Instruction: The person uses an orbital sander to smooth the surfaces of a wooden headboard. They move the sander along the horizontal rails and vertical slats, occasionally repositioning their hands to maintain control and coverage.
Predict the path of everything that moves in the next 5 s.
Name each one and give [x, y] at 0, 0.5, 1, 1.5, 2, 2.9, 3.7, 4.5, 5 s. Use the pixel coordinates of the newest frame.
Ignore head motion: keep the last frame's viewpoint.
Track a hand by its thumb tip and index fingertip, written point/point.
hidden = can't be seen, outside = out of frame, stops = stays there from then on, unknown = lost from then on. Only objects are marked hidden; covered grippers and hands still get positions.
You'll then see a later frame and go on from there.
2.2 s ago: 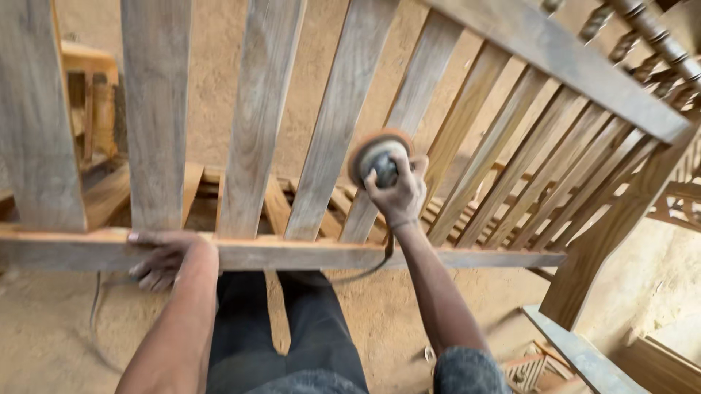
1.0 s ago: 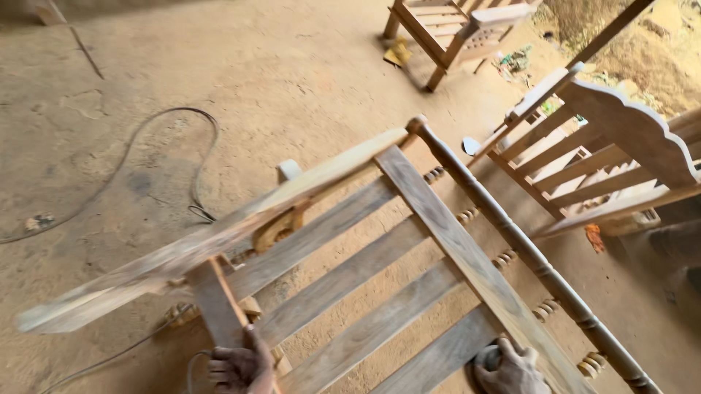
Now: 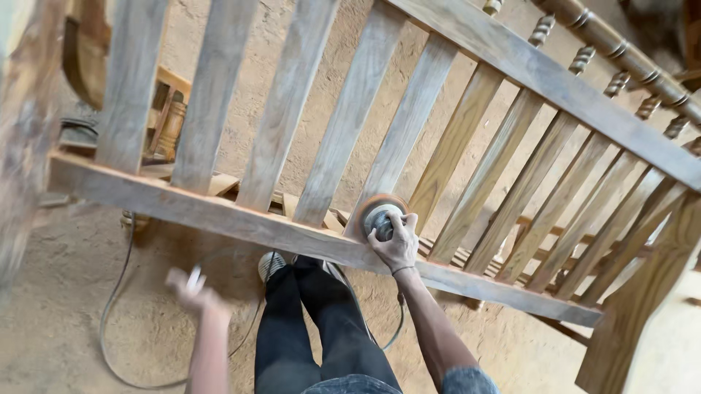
orbital sander: [381, 220] [374, 228] [434, 107] [372, 216] [469, 127] [441, 85] [480, 143] [443, 163] [491, 119]
left hand: [169, 278]/[181, 275] [192, 230]/[185, 266] [190, 221]/[184, 249] [186, 214]/[176, 259] [191, 213]/[174, 254] [393, 88]/[385, 33] [376, 153]/[351, 105] [349, 269]/[354, 236] [259, 186]/[208, 173]
right hand: [368, 233]/[381, 215] [375, 231]/[393, 226] [444, 106]/[460, 106] [360, 227]/[375, 205] [466, 129]/[493, 116] [443, 87]/[462, 69] [479, 144]/[498, 133] [440, 165]/[456, 152] [487, 115]/[505, 103]

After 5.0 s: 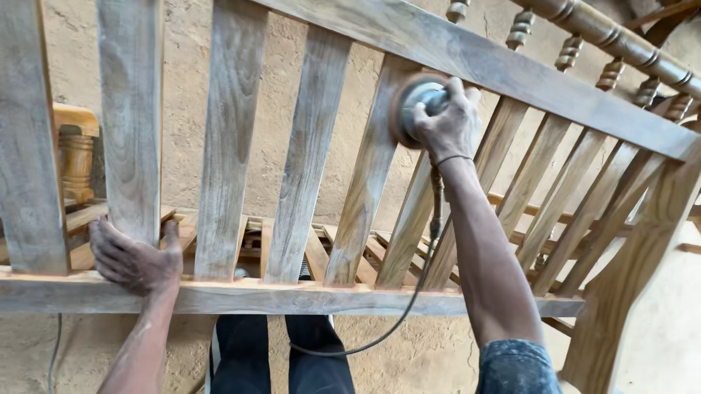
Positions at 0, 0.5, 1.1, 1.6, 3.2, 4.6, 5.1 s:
orbital sander: [423, 108] [383, 95] [403, 147] [393, 136] [385, 152] [363, 262] [378, 264]
left hand: [171, 223]/[98, 221] [170, 262]/[106, 228] [174, 254]/[115, 220] [165, 257]/[100, 226] [160, 250]/[92, 222] [167, 247]/[98, 217] [167, 248]/[98, 218]
right hand: [417, 104]/[437, 86] [383, 90]/[407, 68] [398, 144]/[419, 136] [388, 138]/[415, 117] [392, 153]/[407, 139] [359, 265]/[374, 261] [377, 265]/[394, 263]

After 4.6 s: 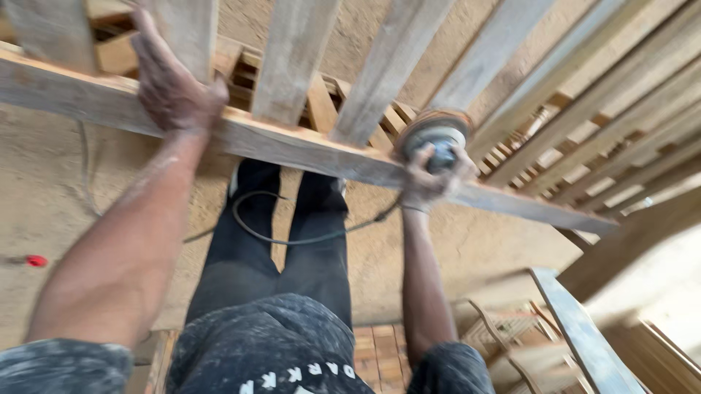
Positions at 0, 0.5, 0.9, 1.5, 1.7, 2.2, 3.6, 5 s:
orbital sander: [435, 144] [448, 150] [412, 144] [536, 35] [483, 59] [419, 139] outside outside
left hand: [208, 74]/[125, 4] [209, 76]/[124, 5] [205, 82]/[128, 14] [208, 79]/[123, 9] [212, 76]/[130, 16] [222, 78]/[147, 12] [213, 88]/[139, 22] [205, 74]/[123, 11]
right hand: [429, 147]/[450, 146] [447, 151]/[468, 153] [408, 149]/[430, 148] [535, 28]/[589, 13] [474, 68]/[517, 47] [408, 157]/[407, 142] outside [502, 2]/outside

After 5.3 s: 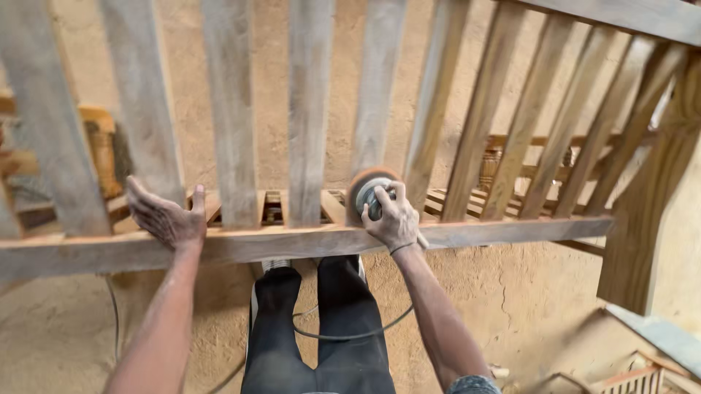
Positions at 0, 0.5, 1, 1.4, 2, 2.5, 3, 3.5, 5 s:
orbital sander: [375, 197] [407, 192] [440, 61] [406, 193] [414, 204] [415, 106] [437, 86] [446, 49] [434, 49]
left hand: [205, 178]/[127, 167] [285, 128]/[208, 116] [272, 142]/[220, 137] [274, 141]/[223, 134] [311, 158]/[263, 134] [304, 159]/[262, 141] [314, 159]/[271, 142] [317, 161]/[273, 142] [313, 162]/[267, 146]
right hand: [368, 207]/[381, 190] [404, 195]/[414, 184] [437, 79]/[449, 61] [401, 200]/[405, 181] [413, 201]/[423, 187] [414, 116]/[425, 107] [445, 90]/[460, 74] [451, 51]/[467, 36] [438, 46]/[454, 33]

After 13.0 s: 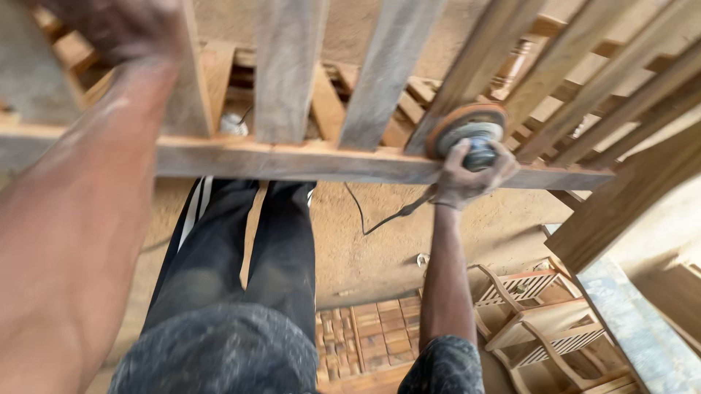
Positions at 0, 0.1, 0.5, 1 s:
orbital sander: [469, 138] [462, 138] [424, 140] [418, 136]
right hand: [465, 142]/[489, 142] [458, 142]/[479, 142] [422, 152]/[442, 143] [414, 150]/[437, 143]

